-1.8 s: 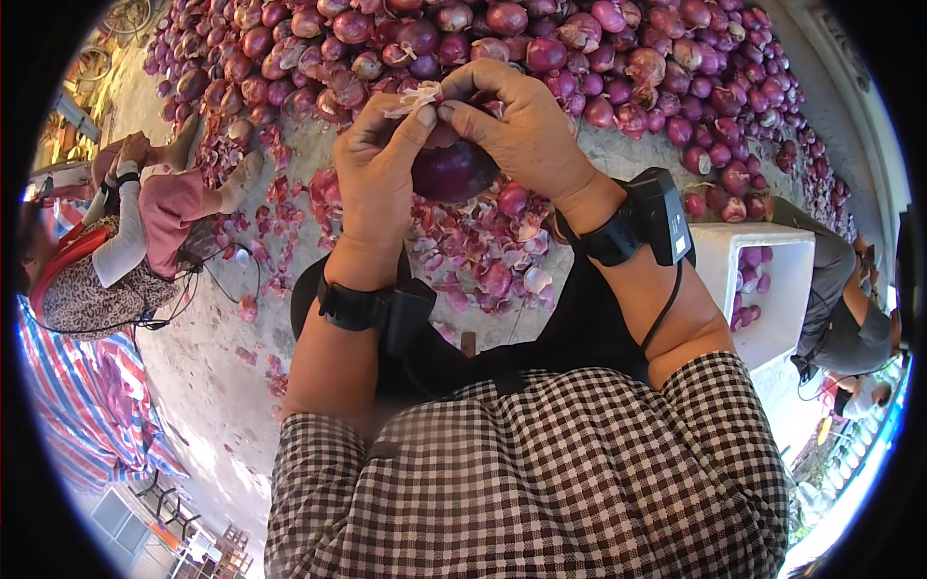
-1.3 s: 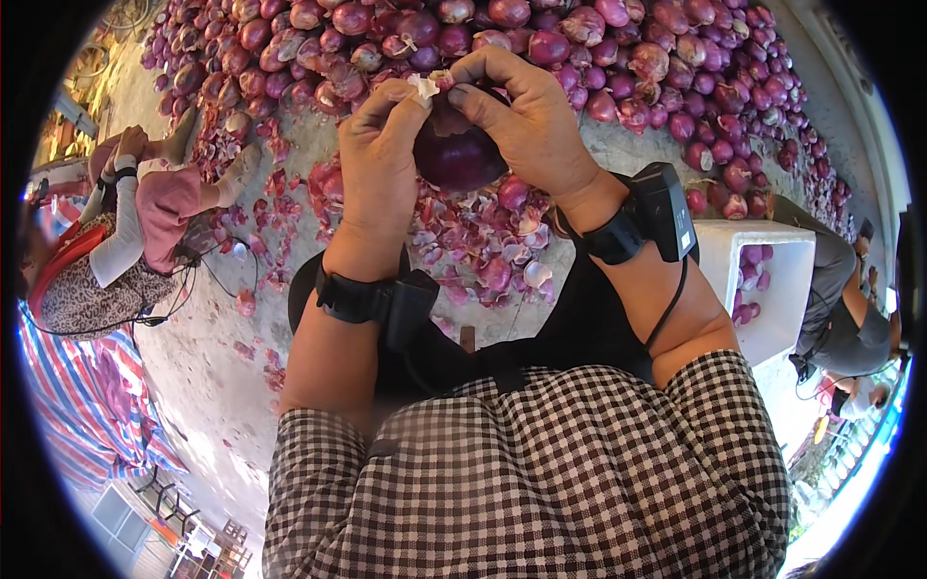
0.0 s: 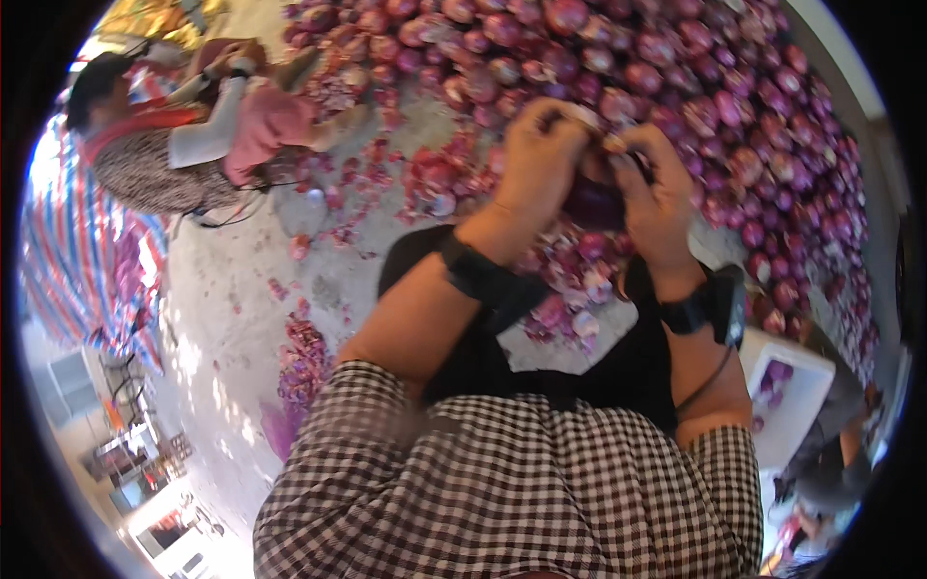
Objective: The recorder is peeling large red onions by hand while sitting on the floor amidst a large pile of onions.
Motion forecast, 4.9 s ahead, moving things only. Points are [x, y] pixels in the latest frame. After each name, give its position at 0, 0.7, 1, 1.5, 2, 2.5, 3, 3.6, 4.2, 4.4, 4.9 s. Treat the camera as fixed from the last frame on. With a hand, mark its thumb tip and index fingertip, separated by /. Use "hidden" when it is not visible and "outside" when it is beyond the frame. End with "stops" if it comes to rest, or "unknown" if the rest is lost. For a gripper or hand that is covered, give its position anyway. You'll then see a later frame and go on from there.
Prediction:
large red onion: [598, 185] [610, 192] [616, 165] [591, 144] [588, 147] [575, 146] [580, 151] [577, 154] [554, 136] [560, 142] [588, 171]
left hand: [580, 121]/[584, 123] [573, 121]/[611, 141] [590, 124]/[612, 118] [601, 145]/[560, 93] [606, 154]/[569, 94] [562, 117]/[561, 107] [565, 116]/[570, 109] [541, 99]/[574, 102] [510, 96]/[552, 95] [516, 92]/[557, 93] [549, 109]/[580, 116]
right hand: [615, 153]/[616, 146] [666, 160]/[659, 150] [667, 137]/[657, 117] [644, 138]/[623, 111] [636, 146]/[614, 117] [620, 144]/[604, 119] [625, 133]/[620, 131] [634, 136]/[626, 125] [679, 128]/[678, 124] [635, 152]/[627, 134] [630, 161]/[632, 141]

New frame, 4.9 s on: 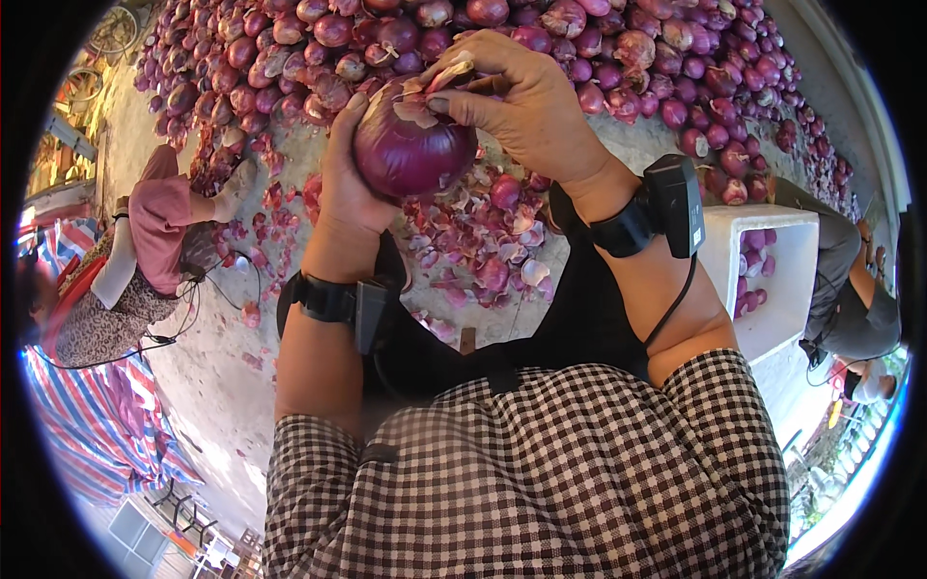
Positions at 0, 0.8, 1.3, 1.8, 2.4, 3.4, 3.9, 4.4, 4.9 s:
large red onion: [413, 139] [422, 138] [386, 137] [409, 167] [455, 161] [434, 143] [431, 167] [413, 143] [431, 144]
strip of onion skin: hidden hidden hidden hidden hidden [465, 58] [525, 68] hidden hidden
left hand: [350, 99]/[394, 84] [361, 101]/[402, 85] [303, 114]/[361, 80] [352, 106]/[399, 103] [413, 96]/[448, 101] [388, 124]/[437, 96] [369, 188]/[428, 85] [389, 156]/[408, 74] [414, 146]/[425, 83]
right hand: [441, 107]/[433, 85] [457, 56]/[451, 58] [478, 49]/[466, 28] [451, 156]/[416, 113] [500, 127]/[466, 124] [493, 31]/[475, 24] [536, 46]/[514, 25] [471, 143]/[444, 89] [495, 131]/[460, 93]

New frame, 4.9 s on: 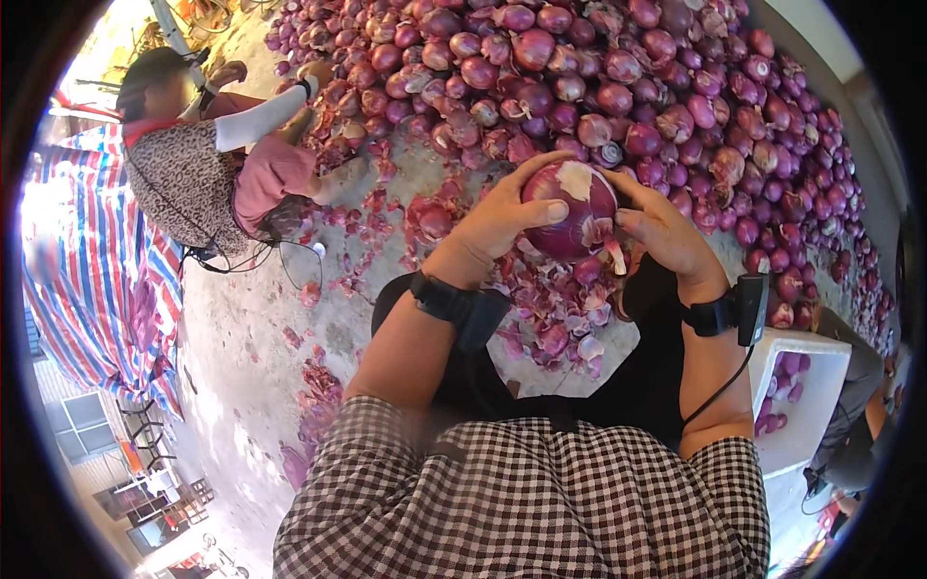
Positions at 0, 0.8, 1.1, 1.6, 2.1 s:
large red onion: [568, 210] [565, 211] [568, 209] [553, 197] [553, 203]
left hand: [565, 208]/[573, 158] [569, 213]/[570, 164] [567, 208]/[568, 159] [549, 195]/[553, 147] [552, 197]/[555, 153]
right hand: [619, 216]/[596, 176] [616, 221]/[590, 176] [613, 215]/[590, 175] [596, 205]/[581, 167] [596, 208]/[585, 162]

